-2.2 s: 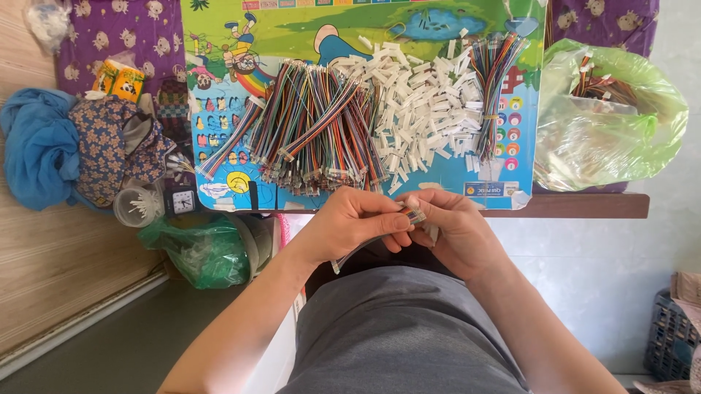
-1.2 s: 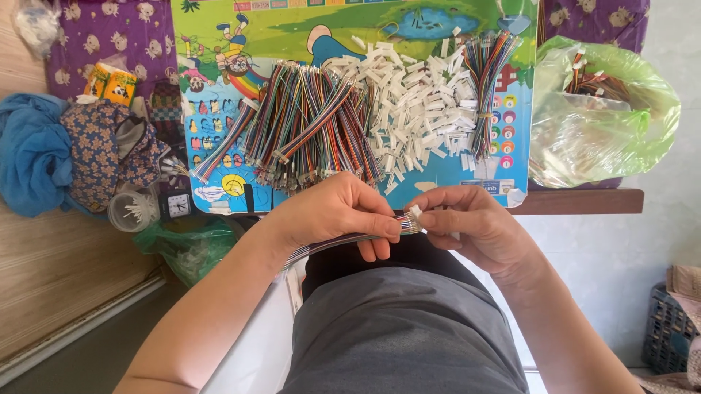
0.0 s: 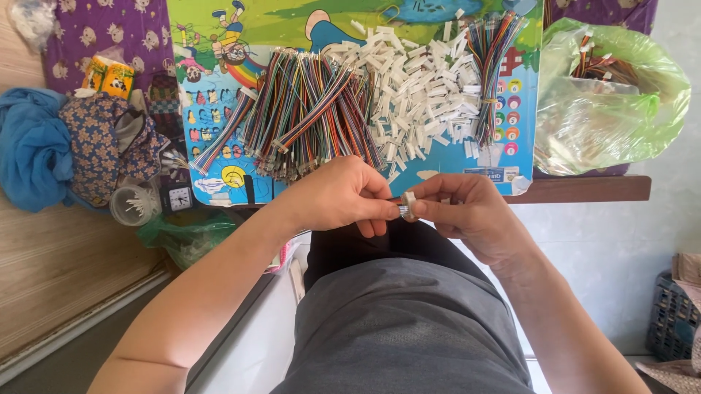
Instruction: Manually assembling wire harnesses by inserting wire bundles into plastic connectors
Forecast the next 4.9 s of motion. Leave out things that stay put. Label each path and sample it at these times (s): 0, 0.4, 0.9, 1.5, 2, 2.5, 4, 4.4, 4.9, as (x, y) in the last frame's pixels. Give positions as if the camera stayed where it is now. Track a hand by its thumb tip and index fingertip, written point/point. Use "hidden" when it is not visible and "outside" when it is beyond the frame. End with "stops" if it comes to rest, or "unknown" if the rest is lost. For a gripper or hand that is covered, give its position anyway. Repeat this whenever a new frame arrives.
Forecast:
multicolored wire ribbon: (345, 217) (345, 211) (342, 215) (347, 206) (350, 209) (345, 205) (352, 204) stops
white plastic connector: (410, 205) (405, 199) (405, 204) (411, 195) (413, 195) (410, 190) (410, 198) (404, 204) (403, 189)
left hand: (395, 215)/(393, 224) (393, 209)/(396, 226) (382, 199)/(381, 219) (376, 184)/(372, 187) (378, 181)/(365, 189) (383, 185)/(368, 191) (389, 202)/(388, 220) (393, 208)/(385, 226) (387, 194)/(379, 201)
right hand: (410, 210)/(406, 201) (404, 204)/(404, 196) (405, 206)/(406, 201) (413, 197)/(406, 196) (410, 198)/(409, 193) (405, 193)/(404, 189) (405, 202)/(405, 192) (403, 207)/(398, 201) (397, 191)/(398, 185)

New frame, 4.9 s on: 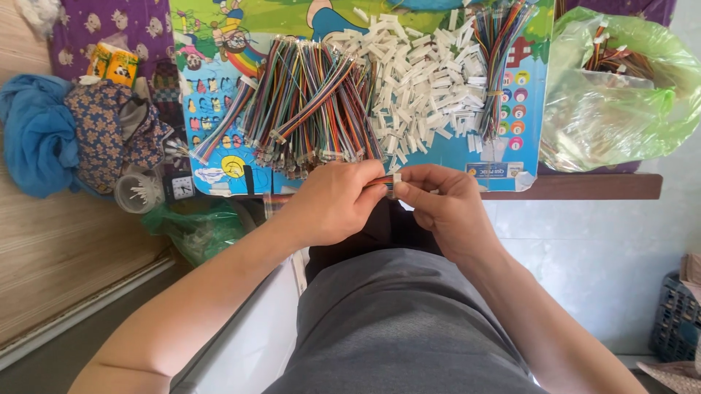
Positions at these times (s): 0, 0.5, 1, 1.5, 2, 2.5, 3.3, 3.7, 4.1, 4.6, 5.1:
multicolored wire ribbon: (334, 195) (234, 147) (224, 125) stops
white plastic connector: (396, 184) (242, 98) (225, 73) stops
multicolored wire ribbon: (319, 102) (319, 102) (321, 93) (340, 139) (352, 156) (367, 205) (375, 232) (367, 220) (369, 228) (362, 222) (358, 217)
left hand: (382, 188)/(374, 195) (247, 110)/(252, 114) (288, 132)/(285, 130) (363, 183)/(375, 182) (373, 178)/(379, 166) (387, 167)/(394, 165) (403, 207)/(405, 206) (407, 191)/(412, 193) (409, 191)/(416, 193) (410, 192)/(414, 200) (401, 186)/(406, 193)
right hand: (392, 186)/(394, 179) (426, 162)/(418, 151) (417, 157)/(406, 156) (354, 196)/(351, 204) (378, 206)/(376, 215) (409, 192)/(399, 212) (401, 172)/(388, 193) (411, 158)/(401, 166) stops

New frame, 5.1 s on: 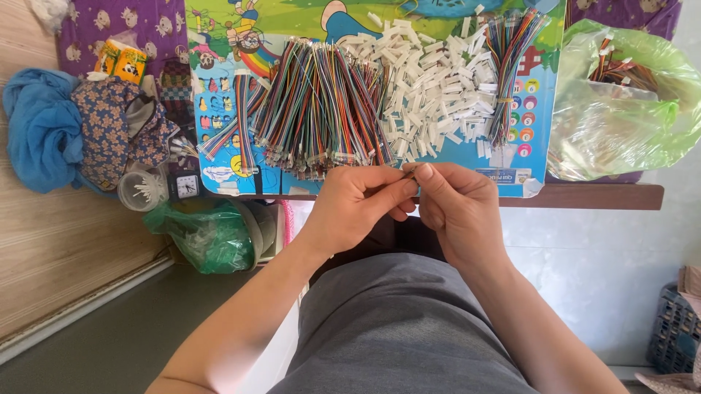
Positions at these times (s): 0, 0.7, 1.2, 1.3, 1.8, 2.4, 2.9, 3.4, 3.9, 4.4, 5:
multicolored wire ribbon: (370, 217) (365, 226) (353, 235) (345, 236) (340, 232) (339, 229) (342, 222) (341, 213) (348, 202) (346, 202) (339, 205)
white plastic connector: hidden (412, 198) (399, 215) (404, 211) (407, 215) (406, 218) (408, 212) (406, 203) (409, 195) stops
left hand: (415, 186)/(419, 194) (405, 216)/(408, 219) (402, 238)/(402, 243) (394, 231)/(392, 236) (393, 231)/(392, 234) (393, 229)/(391, 234) (395, 223)/(391, 229) (396, 215)/(393, 224) (393, 204)/(389, 220) (388, 190)/(390, 200) (395, 187)/(393, 206)
right hand: (422, 164)/(409, 167) (412, 203)/(406, 175) (405, 221)/(393, 210) (413, 215)/(401, 207) (413, 221)/(403, 204) (411, 224)/(401, 210) (411, 216)/(406, 205) (405, 207)/(405, 197) (404, 199)/(406, 190) (405, 197)/(403, 189) (406, 203)/(406, 195)

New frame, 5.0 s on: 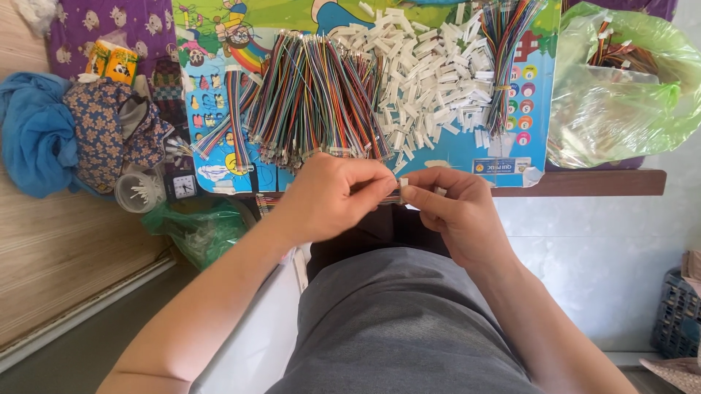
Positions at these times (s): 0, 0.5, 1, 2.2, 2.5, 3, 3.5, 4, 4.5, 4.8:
multicolored wire ribbon: (334, 199) (337, 199) (340, 198) (341, 201) (336, 201) (231, 132) (241, 127) stops
white plastic connector: (403, 189) (405, 190) (406, 191) (405, 193) (397, 191) (207, 78) (231, 77) stops
multicolored wire ribbon: hidden hidden hidden hidden hidden (368, 116) (385, 100) (380, 106) (364, 159) (399, 212)
left hand: (391, 179)/(390, 199) (389, 186)/(388, 203) (389, 188)/(391, 200) (394, 195)/(383, 206) (385, 196)/(375, 205) (211, 92)/(214, 94) (301, 107)/(307, 107) (410, 168)/(419, 176) (344, 101)/(362, 101) (429, 189)/(429, 199)
right hand: (403, 195)/(403, 187) (402, 193)/(403, 188) (400, 193)/(401, 190) (402, 194)/(400, 188) (397, 194)/(395, 189) (373, 159)/(391, 142) (403, 156)/(399, 158) (395, 186)/(398, 191) (399, 232)/(399, 238) (431, 150)/(426, 189)

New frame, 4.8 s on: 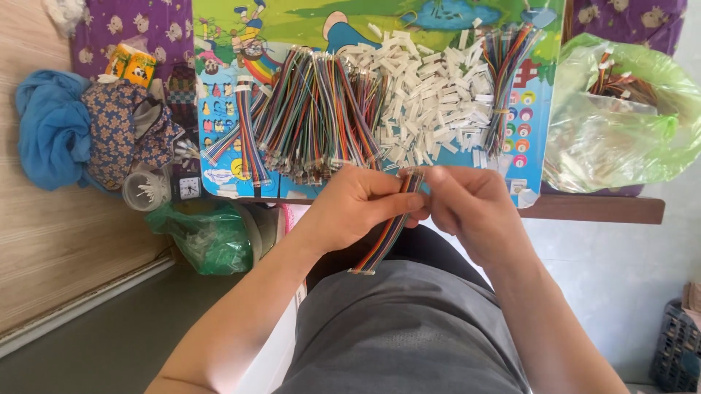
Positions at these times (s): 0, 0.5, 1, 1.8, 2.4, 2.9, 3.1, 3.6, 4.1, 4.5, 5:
multicolored wire ribbon: (392, 224) (388, 243) (379, 234) (372, 225) (370, 234) (363, 237) (362, 235) (356, 233) (351, 232) (350, 230) (346, 221)
white plastic connector: hidden hidden hidden (421, 198) (419, 221) (428, 219) (426, 220) (420, 225) (415, 222) (413, 222) (407, 218)
left hand: (422, 204)/(421, 214) (424, 217)/(427, 223) (421, 197)/(426, 203) (413, 205)/(417, 209) (416, 240)/(419, 240) (414, 237)/(413, 236) (411, 237)/(410, 236) (404, 235)/(404, 237) (397, 234)/(399, 238) (396, 231)/(398, 233) (397, 225)/(395, 234)
right hand: (425, 167)/(419, 204) (424, 165)/(400, 204) (416, 159)/(405, 173) (431, 206)/(416, 179) (424, 228)/(413, 213) (433, 223)/(422, 209) (433, 225)/(421, 209) (426, 231)/(419, 216) (418, 227)/(414, 215) (418, 226)/(415, 217) (405, 219)/(404, 213)

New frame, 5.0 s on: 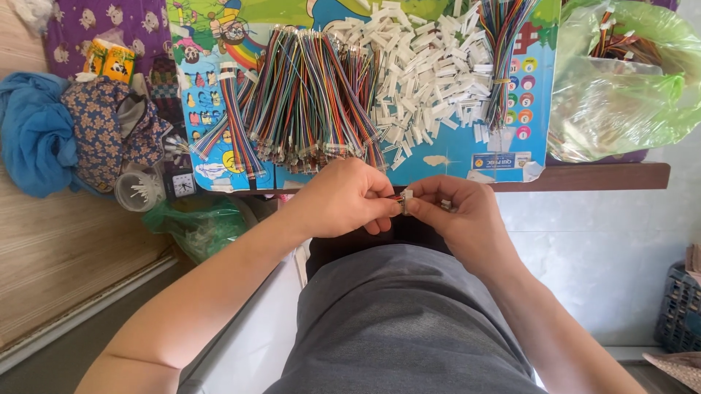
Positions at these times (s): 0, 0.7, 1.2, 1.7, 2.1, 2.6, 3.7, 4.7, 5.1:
multicolored wire ribbon: (344, 208) (339, 199) (342, 199) (338, 196) (334, 192) (339, 190) (331, 201) (234, 128) (234, 128)
white plastic connector: (407, 200) (404, 196) (406, 196) (408, 192) (404, 198) (407, 193) (389, 192) (222, 76) (222, 76)
multicolored wire ribbon: hidden hidden hidden hidden hidden hidden (354, 116) (375, 89) (365, 155)
left hand: (398, 209)/(396, 218) (388, 193)/(394, 207) (385, 185)/(386, 196) (392, 192)/(392, 204) (387, 195)/(389, 210) (386, 196)/(383, 209) (381, 197)/(372, 210) (387, 150)/(398, 162) (356, 91)/(372, 95)
right hand: (406, 202)/(404, 195) (403, 200)/(405, 194) (404, 199)/(404, 193) (408, 195)/(407, 191) (403, 200)/(403, 195) (406, 196)/(405, 190) (389, 191)/(387, 188) (388, 163)/(383, 167) (390, 221)/(392, 231)

